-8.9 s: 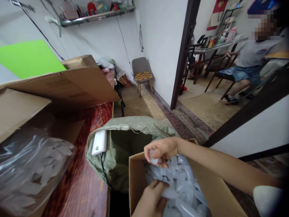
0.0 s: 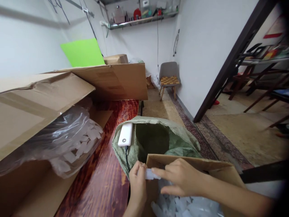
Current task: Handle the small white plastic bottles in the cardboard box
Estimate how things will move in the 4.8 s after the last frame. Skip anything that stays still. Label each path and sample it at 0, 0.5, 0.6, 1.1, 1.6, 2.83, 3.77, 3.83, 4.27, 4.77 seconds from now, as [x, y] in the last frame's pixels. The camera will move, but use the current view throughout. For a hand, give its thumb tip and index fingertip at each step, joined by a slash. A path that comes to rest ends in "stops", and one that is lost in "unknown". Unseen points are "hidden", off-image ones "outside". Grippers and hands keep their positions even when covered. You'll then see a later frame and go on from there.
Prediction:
translucent bottle cap: [157, 175] [162, 172] [163, 172] hidden hidden hidden hidden hidden hidden hidden
translucent bottle cap: hidden hidden hidden [181, 152] [189, 148] outside outside outside outside outside
left hand: [144, 164]/[144, 174] [147, 169]/[150, 175] [149, 172]/[148, 174] [170, 172]/[169, 170] [175, 216]/[174, 211] outside/[176, 207] unknown
right hand: [162, 191]/[154, 168] [157, 167]/[163, 181] [158, 163]/[163, 179] [174, 139]/[175, 147] [185, 146]/[181, 146] outside outside outside outside outside

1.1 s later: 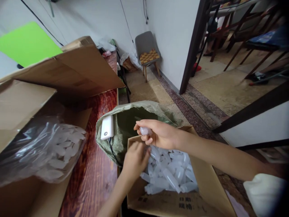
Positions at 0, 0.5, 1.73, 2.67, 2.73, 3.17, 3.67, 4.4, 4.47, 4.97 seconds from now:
small white plastic bottle: hidden hidden [149, 183] [156, 214] [157, 212] [160, 206] [164, 198] hidden hidden hidden
small white plastic bottle: hidden hidden hidden hidden hidden hidden hidden hidden [163, 170] [170, 178]
translucent bottle cap: [144, 131] [144, 126] [162, 180] [176, 211] [176, 209] [177, 196] [178, 183] hidden hidden hidden
translucent bottle cap: hidden hidden hidden hidden hidden hidden hidden [197, 146] [198, 153] [185, 176]
left hand: [146, 148]/[145, 147] [155, 178]/[155, 174] [149, 182]/[142, 175] unknown
right hand: [137, 121]/[137, 128] [138, 126]/[136, 127] [173, 193]/[162, 189] outside/[171, 206] outside/[170, 190] [179, 201]/[170, 192] [181, 188]/[172, 174] [196, 153]/[190, 141] [195, 158]/[190, 147] [194, 183]/[182, 175]

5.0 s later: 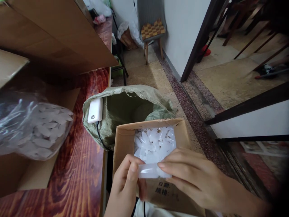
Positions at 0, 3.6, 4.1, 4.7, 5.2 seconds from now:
small white plastic bottle: hidden hidden hidden [119, 170] [123, 161]
small white plastic bottle: hidden hidden hidden [125, 171] [129, 163]
left hand: [137, 160]/[144, 169] [163, 151]/[160, 143] [154, 162]/[154, 145] [128, 165]/[121, 161] [131, 162]/[121, 156]
right hand: [172, 177]/[161, 171] [142, 144]/[141, 139] unknown

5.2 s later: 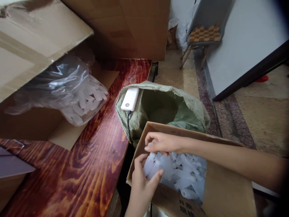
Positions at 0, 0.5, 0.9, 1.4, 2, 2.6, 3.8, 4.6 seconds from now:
small white plastic bottle: [149, 163] [143, 164] [145, 165] [146, 166] [147, 171] [148, 167] hidden hidden
small white plastic bottle: [154, 169] [150, 169] [147, 178] [148, 181] [147, 187] [147, 183] [142, 177] [144, 181]
left hand: [158, 169]/[147, 156] [156, 169]/[147, 159] [141, 161]/[145, 164] [142, 162]/[143, 169] [141, 166]/[143, 172] [141, 167]/[142, 172] [136, 165]/[139, 172] [137, 165]/[139, 170]
right hand: [144, 150]/[147, 147] [150, 156]/[146, 153] [149, 163]/[145, 160] [149, 170]/[144, 159] [158, 183]/[149, 161] [150, 173]/[157, 169] [152, 176]/[146, 172] [159, 193]/[155, 166]

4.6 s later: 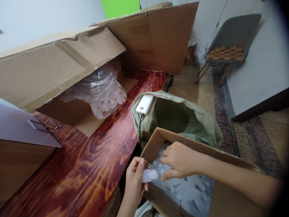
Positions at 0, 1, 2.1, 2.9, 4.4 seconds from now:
small white plastic bottle: hidden hidden [163, 168] [148, 163] [149, 168]
left hand: [145, 159]/[145, 166] [148, 157]/[149, 163] [164, 172]/[166, 166] [141, 155]/[146, 167] [141, 157]/[145, 170]
right hand: [161, 187]/[160, 166] [156, 169]/[164, 174] [166, 141]/[161, 138] [155, 165]/[152, 162] [155, 174]/[161, 169]

